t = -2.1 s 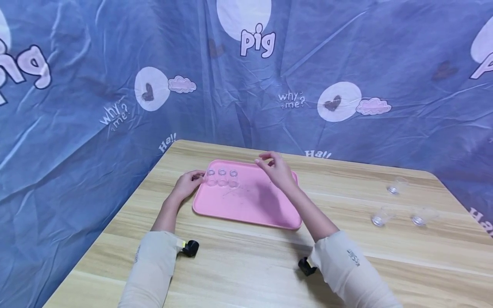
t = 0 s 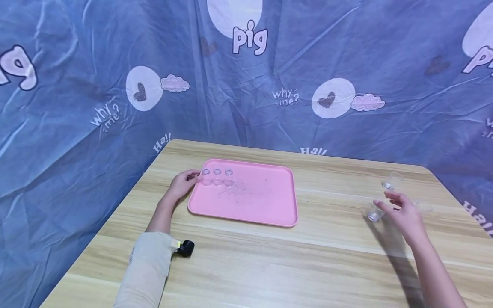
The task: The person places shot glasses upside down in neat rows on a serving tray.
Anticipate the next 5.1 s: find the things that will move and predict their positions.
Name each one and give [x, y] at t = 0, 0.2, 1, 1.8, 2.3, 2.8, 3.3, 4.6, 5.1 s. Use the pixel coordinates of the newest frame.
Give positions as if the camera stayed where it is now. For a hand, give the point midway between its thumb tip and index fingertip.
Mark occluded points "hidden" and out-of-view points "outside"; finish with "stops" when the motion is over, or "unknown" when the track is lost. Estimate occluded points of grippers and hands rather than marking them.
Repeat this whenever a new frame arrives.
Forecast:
clear shot glass: [375, 213] [375, 213] [376, 211] [375, 212] [367, 209] [357, 200] [343, 191] [299, 177] [280, 175]
right hand: [389, 198] [386, 203] [381, 215] [380, 215] [372, 212] [362, 203] [348, 194] [302, 179] [282, 178]

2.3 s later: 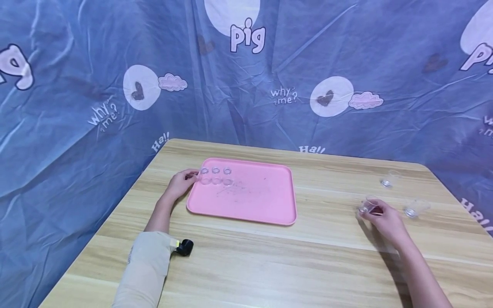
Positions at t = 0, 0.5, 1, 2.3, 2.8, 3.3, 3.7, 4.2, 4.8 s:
clear shot glass: [366, 207] [356, 198] [342, 190] [298, 175] [279, 174] [264, 173] [255, 171] [249, 170] [246, 172]
right hand: [370, 210] [361, 202] [346, 193] [301, 178] [281, 177] [265, 176] [257, 175] stops

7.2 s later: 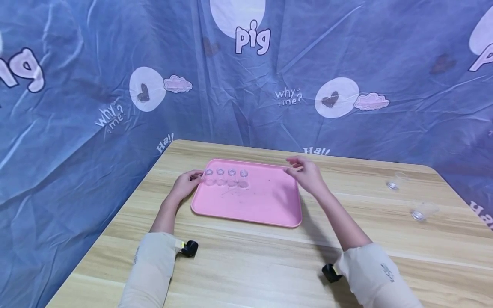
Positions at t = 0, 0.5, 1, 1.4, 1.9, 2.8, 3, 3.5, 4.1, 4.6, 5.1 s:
clear shot glass: [422, 212] [422, 212] [422, 212] [422, 212] [422, 211] [424, 212] [424, 212] [424, 212] [422, 210] [413, 202] [400, 192]
right hand: [291, 165] [348, 171] [402, 183] [432, 194] [438, 207] [429, 218] [429, 218] [428, 219] [425, 216] [417, 209] [402, 197]

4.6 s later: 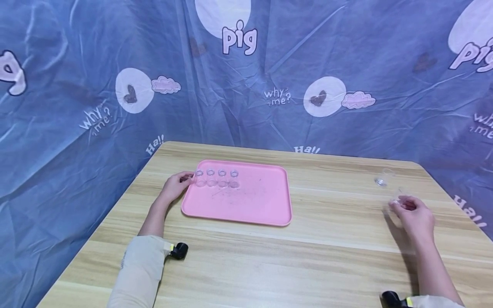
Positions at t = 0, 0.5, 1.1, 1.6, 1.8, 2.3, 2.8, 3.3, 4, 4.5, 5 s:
clear shot glass: [398, 197] [385, 188] [362, 180] [344, 175] [337, 173] [323, 171] [308, 169] [289, 167] [267, 170] [259, 174] [253, 176]
right hand: [402, 204] [388, 193] [365, 183] [346, 178] [340, 176] [328, 173] [312, 172] [293, 171] [270, 173] [265, 176] [262, 177]

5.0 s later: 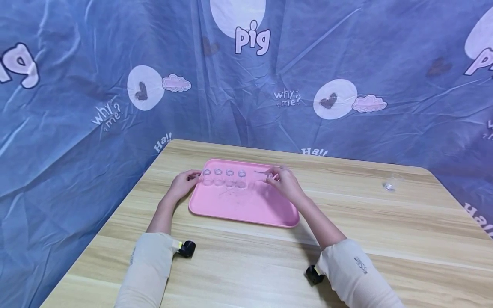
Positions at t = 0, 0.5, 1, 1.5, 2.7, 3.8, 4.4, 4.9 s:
right hand: [271, 178] [267, 175] [257, 175] [255, 176] [297, 165] [401, 166] [419, 182] [409, 187]

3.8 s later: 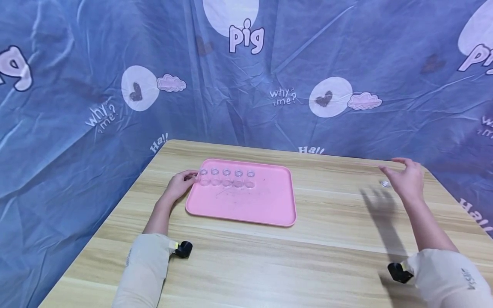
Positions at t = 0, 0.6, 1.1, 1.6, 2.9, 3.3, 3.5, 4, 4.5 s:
clear shot glass: [387, 181] [387, 181] [389, 181] [389, 181] [387, 179] [381, 181] [376, 178] [359, 174] [343, 174]
right hand: [396, 163] [414, 179] [405, 184] [398, 186] [394, 186] [389, 184] [383, 180] [364, 177] [348, 178]

